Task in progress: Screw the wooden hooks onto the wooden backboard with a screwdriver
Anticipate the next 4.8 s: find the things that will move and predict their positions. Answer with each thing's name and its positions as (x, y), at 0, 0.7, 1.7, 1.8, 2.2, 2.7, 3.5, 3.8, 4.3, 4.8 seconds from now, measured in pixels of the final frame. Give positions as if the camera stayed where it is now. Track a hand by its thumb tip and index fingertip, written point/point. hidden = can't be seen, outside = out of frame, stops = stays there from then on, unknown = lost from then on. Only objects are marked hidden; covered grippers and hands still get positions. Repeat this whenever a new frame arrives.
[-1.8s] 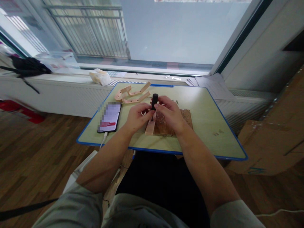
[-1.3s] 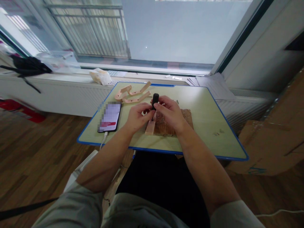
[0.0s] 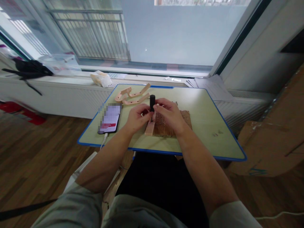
black-handled screwdriver: (152, 105) (152, 106) (153, 105) (153, 105) (152, 105) (152, 105) (155, 105) (152, 105) (179, 97) (179, 104)
right hand: (153, 107)/(151, 104) (152, 108)/(150, 104) (152, 107)/(151, 103) (152, 107)/(151, 104) (152, 106)/(151, 104) (150, 108)/(150, 105) (151, 107)/(152, 106) (153, 107)/(151, 105) (182, 93)/(177, 96) (181, 94)/(177, 100)

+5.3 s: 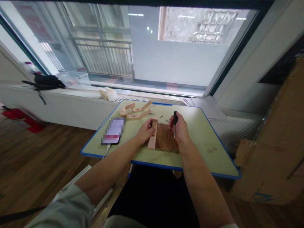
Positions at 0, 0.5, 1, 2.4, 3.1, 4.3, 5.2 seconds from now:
black-handled screwdriver: (175, 121) (172, 122) (172, 122) (176, 122) (172, 122) (168, 125) (173, 121)
light wooden hook: (139, 116) (139, 116) (139, 116) (144, 113) (164, 120) (163, 136) (162, 136)
left hand: (156, 127)/(158, 122) (157, 127)/(159, 122) (154, 126)/(159, 122) (150, 114)/(154, 111) (165, 132)/(174, 127) (162, 123)/(164, 121) (163, 123)/(163, 120)
right hand: (177, 112)/(173, 119) (174, 113)/(171, 120) (174, 113)/(170, 121) (182, 112)/(176, 116) (169, 113)/(168, 118) (163, 130)/(163, 128) (166, 123)/(168, 125)

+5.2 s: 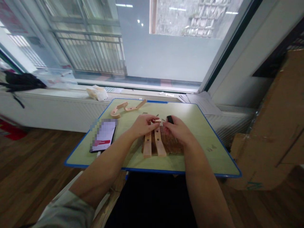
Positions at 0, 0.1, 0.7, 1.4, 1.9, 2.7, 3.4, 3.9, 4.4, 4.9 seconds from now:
black-handled screwdriver: (170, 120) (179, 114) (164, 115) (169, 108) (179, 121) (167, 128) (165, 129) stops
small metal screw: hidden hidden hidden (164, 110) (163, 122) (157, 130) stops
left hand: (159, 124)/(159, 120) (159, 122)/(159, 118) (161, 121)/(159, 121) (161, 122)/(160, 121) (156, 118)/(157, 120) (159, 122)/(158, 119) stops
right hand: (163, 123)/(165, 125) (170, 114)/(172, 117) (163, 119)/(165, 118) (164, 109)/(165, 110) (166, 123)/(166, 122) (160, 130)/(157, 130) stops

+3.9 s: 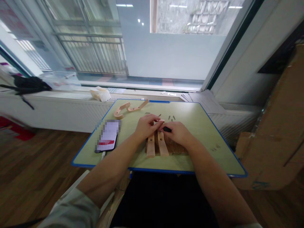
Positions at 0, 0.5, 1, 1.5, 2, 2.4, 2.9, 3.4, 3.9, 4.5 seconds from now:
black-handled screwdriver: (167, 129) (167, 129) (167, 130) (167, 130) (167, 131) (187, 116) (178, 120) (173, 118) stops
left hand: (163, 121)/(161, 121) (163, 121)/(160, 122) (163, 121)/(160, 121) (162, 121)/(160, 121) (158, 126)/(156, 129) (162, 132)/(157, 136) (164, 135)/(158, 136) stops
right hand: (163, 132)/(160, 131) (163, 131)/(160, 131) (164, 131)/(161, 131) (163, 131)/(161, 131) (164, 132)/(160, 130) (185, 112)/(182, 108) (180, 110)/(174, 112) (172, 114)/(172, 110) (174, 114)/(175, 107) (171, 115)/(172, 110)

